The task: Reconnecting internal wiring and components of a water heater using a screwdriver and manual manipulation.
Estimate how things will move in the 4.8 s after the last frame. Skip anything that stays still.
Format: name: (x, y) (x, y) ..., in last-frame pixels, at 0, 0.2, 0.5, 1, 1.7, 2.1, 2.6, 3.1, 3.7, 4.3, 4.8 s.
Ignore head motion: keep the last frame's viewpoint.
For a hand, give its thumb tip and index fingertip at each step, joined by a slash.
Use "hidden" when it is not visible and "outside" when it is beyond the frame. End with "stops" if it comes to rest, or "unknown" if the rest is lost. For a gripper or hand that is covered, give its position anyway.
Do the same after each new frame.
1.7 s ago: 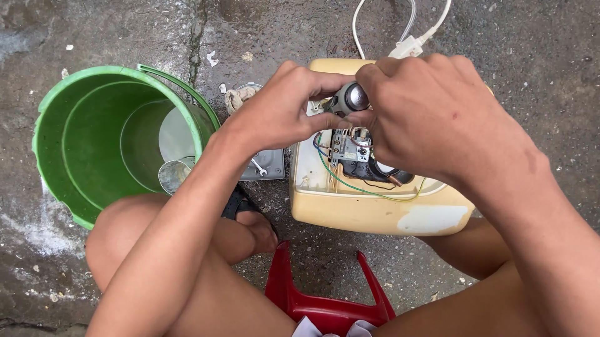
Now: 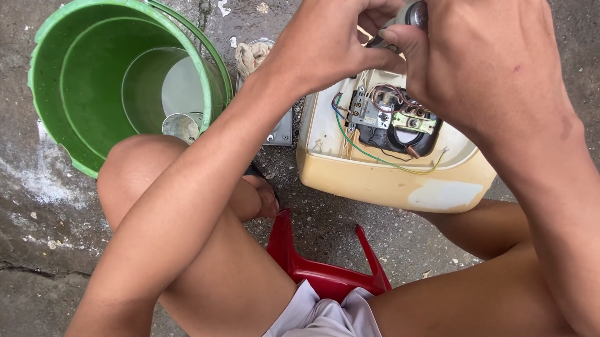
gray and black screwdriver: (397, 28) (394, 33) (375, 48) (376, 62) (348, 59) (340, 63) (328, 68) (342, 56) (350, 54) (342, 60) (341, 73)
left hand: (399, 64)/(381, 37) (391, 63)/(376, 37) (386, 65)/(392, 50) (383, 86)/(375, 65) (345, 88)/(329, 70) (355, 76)/(344, 66) (354, 75)/(345, 70) (356, 75)/(338, 69) (355, 75)/(337, 69) (358, 77)/(338, 71) (353, 98)/(339, 69)

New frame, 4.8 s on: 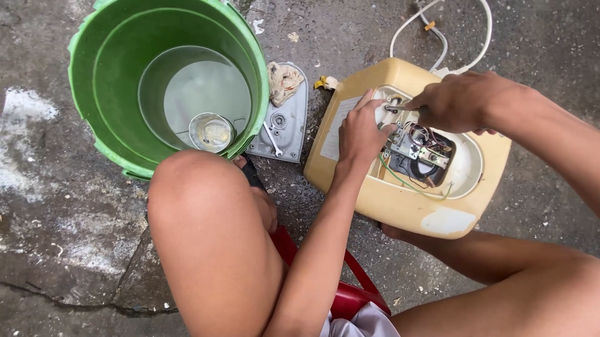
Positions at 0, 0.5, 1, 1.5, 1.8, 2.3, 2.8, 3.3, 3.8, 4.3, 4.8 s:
gray and black screwdriver: (412, 107) (485, 181) (496, 192) (482, 192) (481, 190) (475, 191) (472, 209) (518, 237) (498, 229) (504, 233) (488, 187)
small silver wrench: (272, 139) (272, 139) (272, 139) (272, 139) (275, 133) (280, 125) (302, 152) stops
small screw: hidden hidden hidden hidden hidden hidden hidden (480, 150) (475, 151) (461, 145) (429, 105)
left hand: (393, 129)/(384, 103) (276, 156)/(275, 156) (272, 154)/(273, 154) (268, 148)/(271, 152) (265, 149)/(269, 151) (295, 136)/(292, 145) (424, 125)/(404, 103) (497, 147)/(481, 132) (487, 150)/(475, 136) (473, 145)/(455, 129) (446, 113)/(429, 112)
right hand: (414, 119)/(403, 108) (485, 194)/(468, 159) (496, 201)/(483, 167) (480, 201)/(469, 169) (478, 199)/(467, 167) (478, 204)/(462, 169) (475, 221)/(453, 183) (518, 254)/(511, 207) (500, 242)/(495, 201) (500, 242)/(490, 203) (485, 203)/(497, 160)

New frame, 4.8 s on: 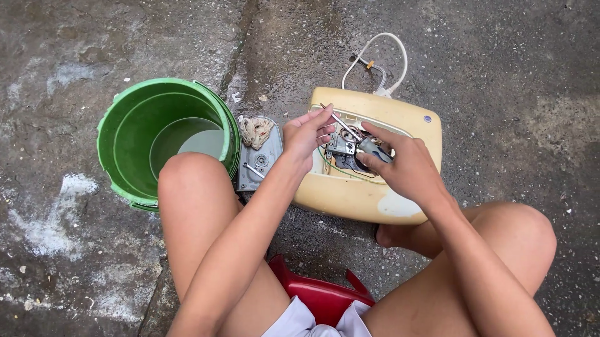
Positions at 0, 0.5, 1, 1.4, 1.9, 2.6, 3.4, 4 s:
gray and black screwdriver: (367, 145) (365, 128) (354, 119) (352, 119) (326, 109) (325, 109) (331, 92) (336, 96)
small screw: (322, 106) (335, 125) (325, 121) (325, 121) hidden hidden hidden hidden
left hand: (332, 107)/(330, 112) (343, 123)/(345, 126) (342, 118)/(341, 126) (341, 117)/(341, 125) (315, 119)/(312, 114) (334, 120)/(325, 120) stops
right hand: (367, 157)/(366, 125) (365, 131)/(361, 121) (355, 119)/(351, 111) (349, 120)/(348, 114) (336, 97)/(345, 99) (331, 107)/(327, 96) (330, 81)/(329, 46) (346, 90)/(353, 75)

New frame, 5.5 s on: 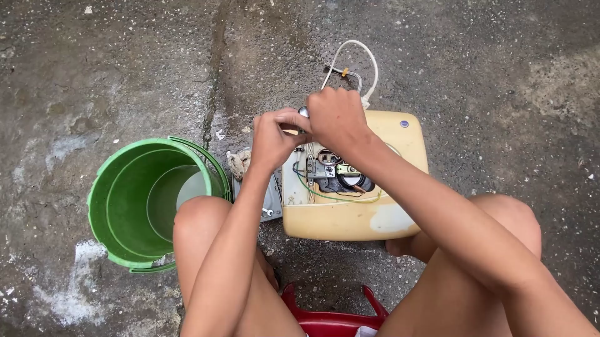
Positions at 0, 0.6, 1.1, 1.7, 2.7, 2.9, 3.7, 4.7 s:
left hand: (312, 136)/(309, 121) (310, 123)/(302, 107) (308, 132)/(315, 107) (314, 140)/(290, 131) (312, 136)/(299, 132) (313, 139)/(305, 129) (314, 141)/(307, 134) (319, 143)/(312, 114)
right hand: (299, 117)/(319, 115) (298, 119)/(308, 106) (301, 122)/(293, 116) (282, 123)/(317, 122) (282, 125)/(326, 113) (301, 137)/(291, 114) (310, 128)/(303, 108) (303, 124)/(320, 108)

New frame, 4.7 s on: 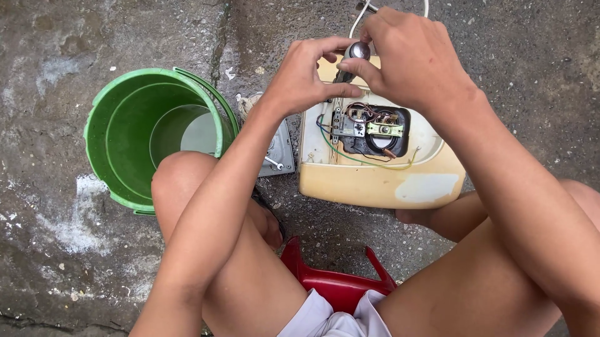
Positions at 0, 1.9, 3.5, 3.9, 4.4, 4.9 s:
left hand: (363, 93)/(359, 53) (363, 89)/(348, 49) (363, 92)/(348, 60) (353, 89)/(352, 64) (355, 94)/(340, 77) (349, 85)/(348, 46)

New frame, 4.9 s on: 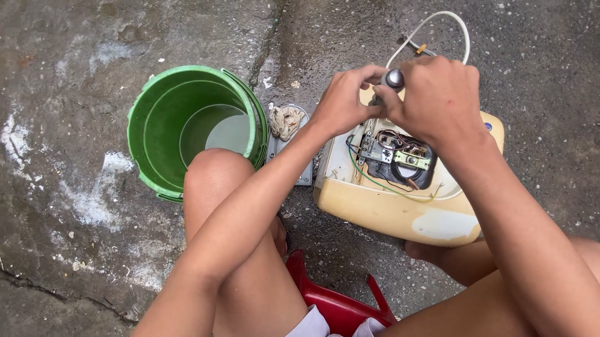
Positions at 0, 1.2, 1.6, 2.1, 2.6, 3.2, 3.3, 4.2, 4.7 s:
gray and black screwdriver: (386, 89) (394, 86) (389, 91) (379, 77) (386, 82) (390, 81) (391, 78) (383, 89) (396, 91)
left hand: (389, 112)/(394, 77) (395, 109)/(389, 102) (395, 108)/(400, 65) (391, 95)/(389, 83) (393, 100)/(383, 78) (395, 101)/(402, 72) (398, 103)/(403, 75) (387, 110)/(394, 80) (398, 114)/(393, 102)
right hand: (380, 90)/(411, 82) (376, 92)/(416, 80) (403, 81)/(404, 68) (387, 91)/(397, 55) (392, 76)/(409, 67) (401, 83)/(404, 60) (393, 82)/(410, 65) (397, 86)/(400, 71) (378, 95)/(423, 86)

